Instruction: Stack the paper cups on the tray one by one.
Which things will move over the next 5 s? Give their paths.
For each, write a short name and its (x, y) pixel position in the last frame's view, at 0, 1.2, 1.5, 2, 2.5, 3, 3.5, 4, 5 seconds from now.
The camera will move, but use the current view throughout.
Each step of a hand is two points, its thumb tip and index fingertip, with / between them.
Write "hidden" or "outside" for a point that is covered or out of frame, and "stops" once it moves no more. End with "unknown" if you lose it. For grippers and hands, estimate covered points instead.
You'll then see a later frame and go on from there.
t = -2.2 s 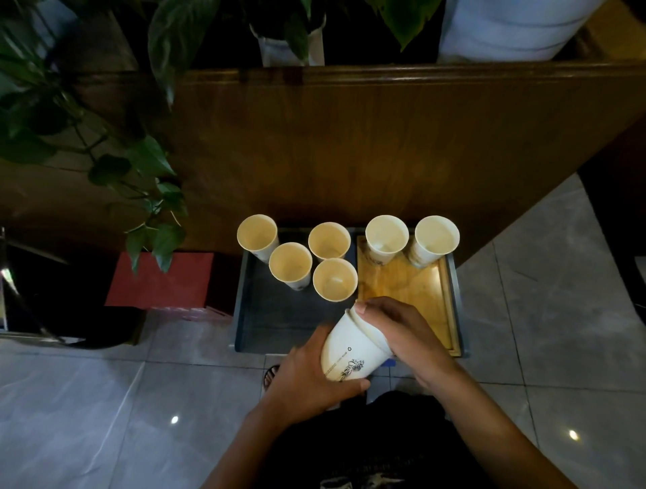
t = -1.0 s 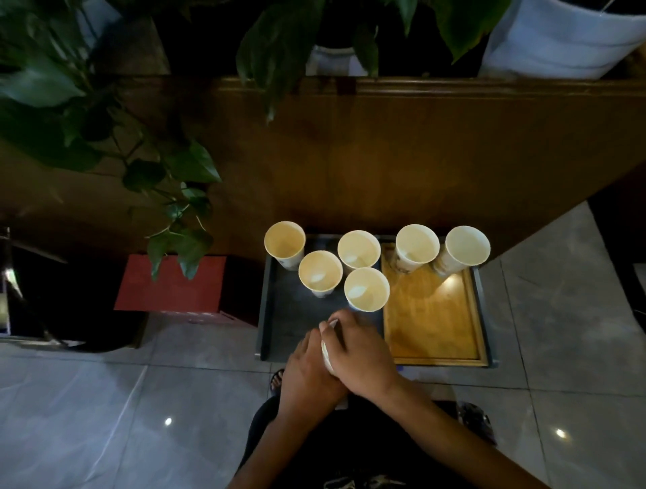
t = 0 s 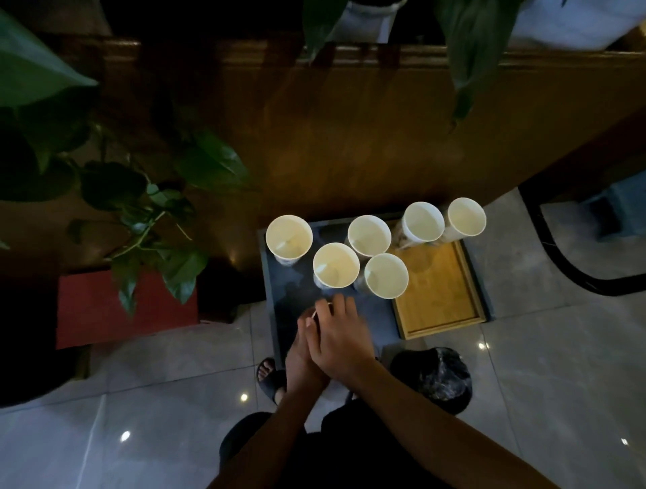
stack of white paper cups: (317, 317) (331, 329) (331, 328) (332, 329) (332, 329) (331, 328) (332, 328) (347, 328) (395, 353)
white printed paper cup: (385, 276) (379, 276) (375, 274) (385, 287) (413, 307) (399, 305) (402, 310) (409, 296) (422, 307)
left hand: (336, 339)/(316, 311) (355, 349)/(322, 312) (356, 348)/(320, 312) (357, 349)/(322, 310) (358, 348)/(323, 310) (362, 347)/(323, 315) (362, 348)/(321, 315) (375, 352)/(330, 318) (420, 377)/(375, 326)
right hand: (311, 320)/(321, 309) (375, 290)/(388, 252) (368, 295)/(389, 242) (384, 304)/(393, 256) (435, 271)/(420, 275) (431, 269)/(406, 271) (439, 269)/(410, 283) (449, 258)/(423, 264) (450, 271)/(432, 269)

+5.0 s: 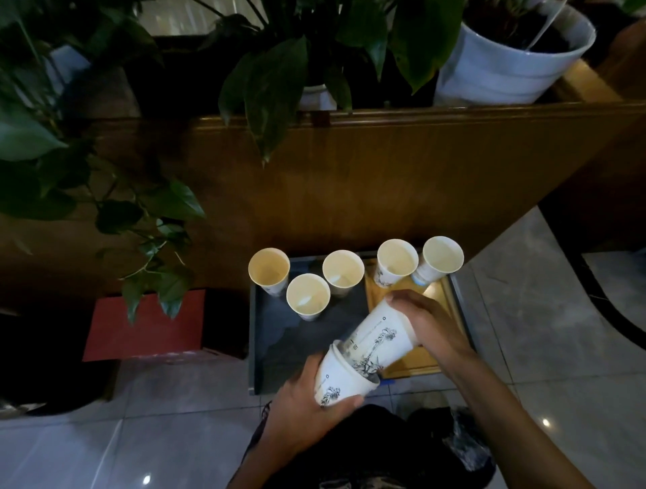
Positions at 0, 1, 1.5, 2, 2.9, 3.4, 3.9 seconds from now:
stack of white paper cups: (341, 379) (339, 382) (344, 380) (348, 341) (349, 343) (348, 363) hidden
white printed paper cup: (380, 338) (361, 358) (359, 357) (353, 335) hidden hidden hidden
left hand: (360, 405)/(328, 352) (359, 405)/(329, 359) (366, 404)/(338, 356) (362, 353)/(355, 323) (362, 361)/(352, 339) (362, 364)/(355, 339) unknown
right hand: (391, 299)/(382, 298) (347, 334)/(344, 329) (345, 345)/(341, 336) (335, 347)/(336, 318) (339, 332)/(348, 321) (345, 313)/(356, 317) (345, 327)/(357, 328)

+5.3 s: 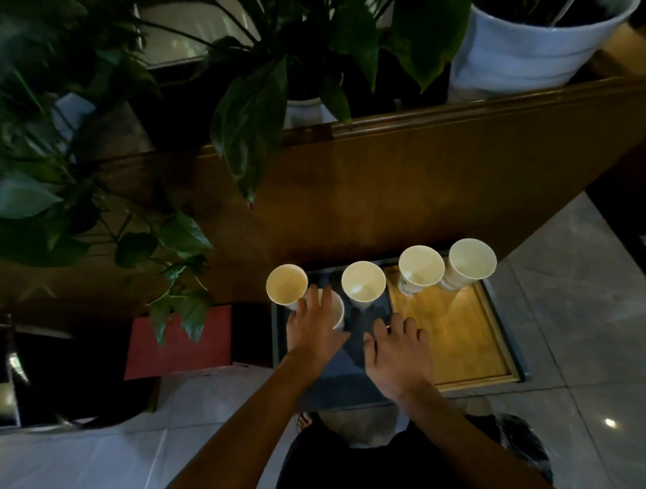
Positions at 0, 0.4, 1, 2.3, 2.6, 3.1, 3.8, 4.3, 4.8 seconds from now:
white printed paper cup: (328, 311) (337, 322) (323, 333) (304, 372) (307, 370) (297, 370) stops
white printed paper cup: (363, 283) (363, 283) (363, 283) (363, 283) (363, 283) (355, 286) (352, 285) (350, 296) (344, 318)
left hand: (346, 333)/(326, 288) (345, 330)/(319, 294) (323, 328)/(297, 292) (329, 346)/(317, 323) (337, 361)/(307, 331) (326, 372)/(294, 343) (320, 371)/(287, 347) (319, 375)/(287, 349) (324, 373)/(294, 353)
right hand: (370, 340)/(384, 340) (372, 340)/(380, 335) (365, 331)/(377, 320) (310, 334)/(320, 307) (307, 334)/(317, 319) (341, 290)/(359, 262) (353, 304)/(340, 266) (341, 311)/(339, 272) (330, 280)/(336, 270)

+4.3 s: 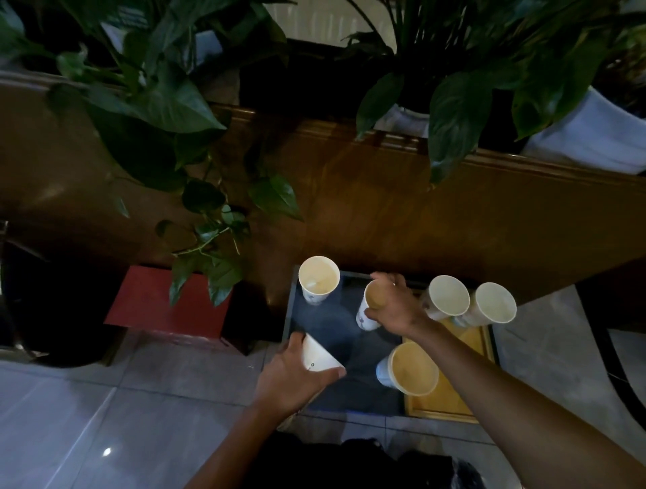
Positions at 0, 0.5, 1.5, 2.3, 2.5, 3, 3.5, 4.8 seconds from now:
white printed paper cup: (316, 365) (322, 364) (338, 363) (341, 372) (339, 372) (347, 373) (358, 367) (290, 349)
white printed paper cup: (373, 305) (373, 323) (371, 330) (359, 340) (352, 339) (353, 358) hidden hidden
left hand: (345, 369)/(309, 337) (353, 368)/(317, 343) (376, 370)/(344, 317) (375, 384)/(350, 342) (371, 385)/(351, 337) (380, 396)/(350, 334) (385, 380)/(356, 328) (319, 362)/(281, 332)
right hand: (365, 316)/(371, 279) (375, 284)/(378, 276) (379, 310)/(365, 292) (355, 331)/(341, 314) (344, 339)/(330, 323) (339, 320)/(329, 328) (354, 313)/(345, 321) (298, 279)/(308, 252)

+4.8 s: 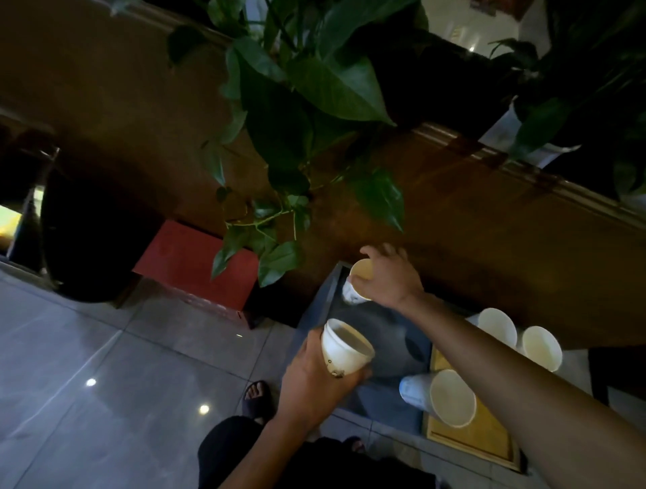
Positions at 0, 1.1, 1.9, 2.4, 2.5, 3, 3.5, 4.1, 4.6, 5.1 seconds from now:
white printed paper cup: (342, 353) (361, 350) (383, 344) (382, 349) (381, 351) (367, 365) (448, 419) (539, 439) (577, 445) (573, 444)
white printed paper cup: (359, 281) (398, 298) (416, 311) (402, 315) (399, 317) (377, 332) hidden hidden hidden hidden
left hand: (373, 375)/(333, 331) (391, 363)/(357, 319) (414, 375)/(383, 302) (417, 376)/(383, 304) (417, 378)/(383, 305) (401, 393)/(369, 320) (481, 462)/(446, 373) (584, 480)/(527, 405) outside/(551, 436) outside/(539, 446)
right hand: (352, 279)/(364, 253) (413, 269)/(410, 248) (419, 291)/(406, 268) (402, 303)/(386, 285) (397, 306)/(382, 288) (369, 335)/(358, 312) (454, 359)/(426, 360) (521, 390)/(523, 399) (591, 405)/(545, 392) (591, 391)/(547, 387)

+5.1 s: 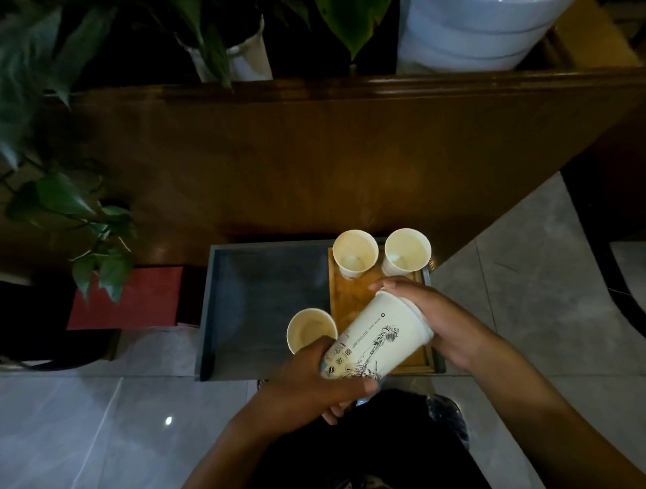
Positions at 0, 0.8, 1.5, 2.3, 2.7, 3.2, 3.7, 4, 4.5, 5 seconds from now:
white printed paper cup: (376, 341) (357, 349) (359, 315) (371, 234) (355, 235) (347, 247) (346, 249) (346, 248) (348, 246) (358, 249)
left hand: (375, 389)/(356, 354) (359, 402)/(337, 349) (368, 367)/(340, 314) (343, 346)/(317, 299) (343, 349)/(317, 300) (343, 348)/(318, 300) (343, 350)/(319, 301) (344, 349)/(321, 301) (342, 352)/(324, 306) (336, 348)/(329, 315)
right hand: (382, 282)/(367, 292) (368, 305)/(348, 291) (384, 307)/(356, 251) (368, 236)/(368, 182) (347, 238)/(354, 189) (333, 255)/(345, 214) (331, 265)/(342, 229) (331, 268)/(343, 229) (324, 267)/(343, 225) (318, 318)/(333, 310)

